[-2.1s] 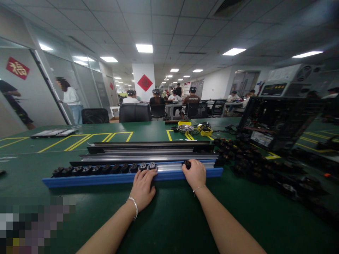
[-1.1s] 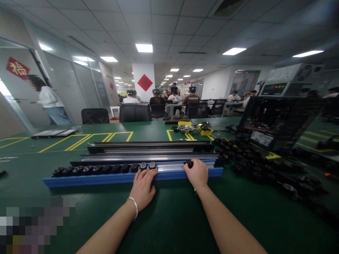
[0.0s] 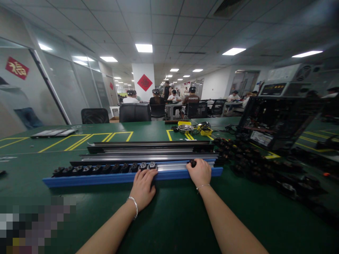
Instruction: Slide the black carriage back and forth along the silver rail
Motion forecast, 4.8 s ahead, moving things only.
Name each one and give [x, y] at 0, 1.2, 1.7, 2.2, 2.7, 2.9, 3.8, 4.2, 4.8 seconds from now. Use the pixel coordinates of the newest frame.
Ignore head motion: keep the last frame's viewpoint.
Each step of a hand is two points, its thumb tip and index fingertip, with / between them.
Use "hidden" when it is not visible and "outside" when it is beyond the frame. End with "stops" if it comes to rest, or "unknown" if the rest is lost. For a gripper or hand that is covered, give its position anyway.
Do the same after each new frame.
black wheeled carriage: [193, 163] [197, 163] [198, 163] [200, 163] [202, 163] [203, 163] [207, 163] [209, 163] [211, 163]
right hand: [191, 163]/[193, 163] [195, 163]/[197, 163] [195, 163]/[198, 164] [198, 163]/[201, 164] [199, 163]/[202, 164] [200, 163]/[203, 164] [204, 163]/[207, 163] [206, 163]/[210, 163] [208, 163]/[211, 162]

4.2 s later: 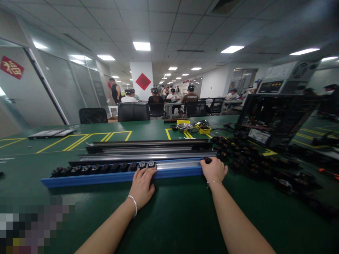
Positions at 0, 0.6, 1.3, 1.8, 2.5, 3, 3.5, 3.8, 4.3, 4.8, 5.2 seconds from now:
black wheeled carriage: [208, 161] [209, 161] [216, 160] [218, 161] [223, 161] [230, 163] [229, 162] [230, 163] hidden hidden hidden
left hand: [151, 184]/[157, 171] [150, 184]/[157, 172] [150, 184]/[157, 172] [150, 184]/[157, 172] [150, 184]/[157, 172] [150, 184]/[157, 172] [150, 185]/[157, 172] [150, 184]/[157, 172] [146, 178]/[148, 169] stops
right hand: [204, 161]/[208, 161] [206, 161]/[209, 160] [211, 160]/[214, 159] [213, 160]/[217, 159] [218, 160]/[222, 159] [224, 162]/[227, 164] [225, 163]/[228, 159] [228, 164]/[230, 159] [173, 169]/[171, 162] [151, 167]/[153, 162] [152, 167]/[154, 163]

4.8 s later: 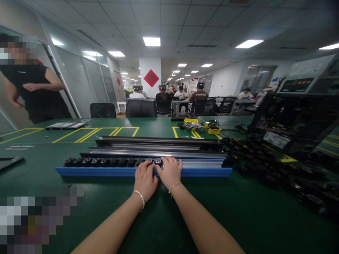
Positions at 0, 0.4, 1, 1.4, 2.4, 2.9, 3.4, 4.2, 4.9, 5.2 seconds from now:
black wheeled carriage: [158, 162] [160, 162] [164, 162] [165, 161] [170, 161] [171, 162] [176, 162] [177, 162] [180, 162] [181, 162]
right hand: [158, 165]/[160, 160] [159, 164]/[161, 160] [163, 164]/[165, 160] [165, 164]/[166, 161] [170, 164]/[171, 161] [170, 163]/[172, 161] [174, 163]/[176, 161] [175, 164]/[176, 161] [178, 163]/[180, 161] [179, 163]/[181, 162]

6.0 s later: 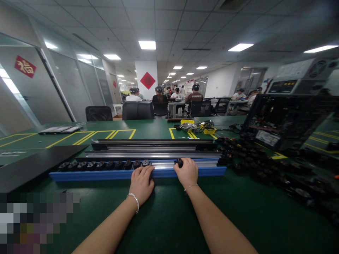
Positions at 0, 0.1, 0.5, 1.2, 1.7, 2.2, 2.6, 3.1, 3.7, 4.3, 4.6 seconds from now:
black wheeled carriage: [180, 162] [180, 162] [182, 163] [185, 163] [187, 163] [189, 163] [191, 162] [194, 162] [197, 162] [200, 162] [202, 162]
right hand: [178, 163]/[180, 162] [179, 163]/[180, 162] [181, 163]/[182, 163] [184, 163]/[185, 162] [185, 164]/[186, 161] [187, 163]/[188, 161] [189, 163]/[190, 161] [192, 163]/[193, 161] [195, 163]/[196, 161] [198, 162]/[199, 160] [200, 162]/[201, 160]

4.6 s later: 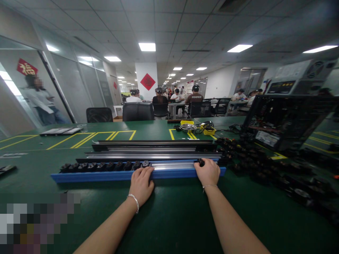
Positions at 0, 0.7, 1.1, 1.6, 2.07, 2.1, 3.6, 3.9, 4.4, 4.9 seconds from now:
black wheeled carriage: [201, 162] [207, 162] [208, 163] [212, 163] [215, 162] [215, 162] [235, 164] [240, 163] [236, 163] hidden
left hand: [150, 180]/[154, 169] [150, 180]/[154, 169] [150, 180]/[154, 169] [150, 180]/[154, 169] [150, 180]/[154, 169] [150, 180]/[154, 169] [150, 180]/[154, 169] [150, 180]/[154, 169] [150, 180]/[154, 169] [146, 176]/[147, 166]
right hand: [199, 163]/[201, 161] [205, 163]/[207, 161] [205, 163]/[207, 161] [209, 163]/[212, 160] [212, 163]/[213, 160] [212, 163]/[214, 160] [229, 163]/[232, 161] [234, 162]/[236, 159] [234, 165]/[234, 159] [196, 165]/[192, 158]

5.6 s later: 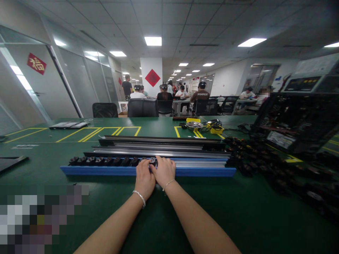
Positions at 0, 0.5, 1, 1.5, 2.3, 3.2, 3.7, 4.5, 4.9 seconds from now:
black wheeled carriage: [153, 161] [154, 161] [158, 161] [162, 161] [168, 161] [171, 161] [173, 162] [176, 161] [177, 161]
left hand: [150, 170]/[152, 161] [149, 170]/[151, 162] [153, 173]/[155, 162] [155, 175]/[158, 164] stops
right hand: [152, 165]/[156, 158] [151, 163]/[154, 161] [157, 163]/[159, 160] [161, 163]/[163, 160] [167, 163]/[169, 160] [171, 163]/[173, 159] [173, 163]/[174, 160] [175, 163]/[177, 160] [176, 163]/[178, 160]

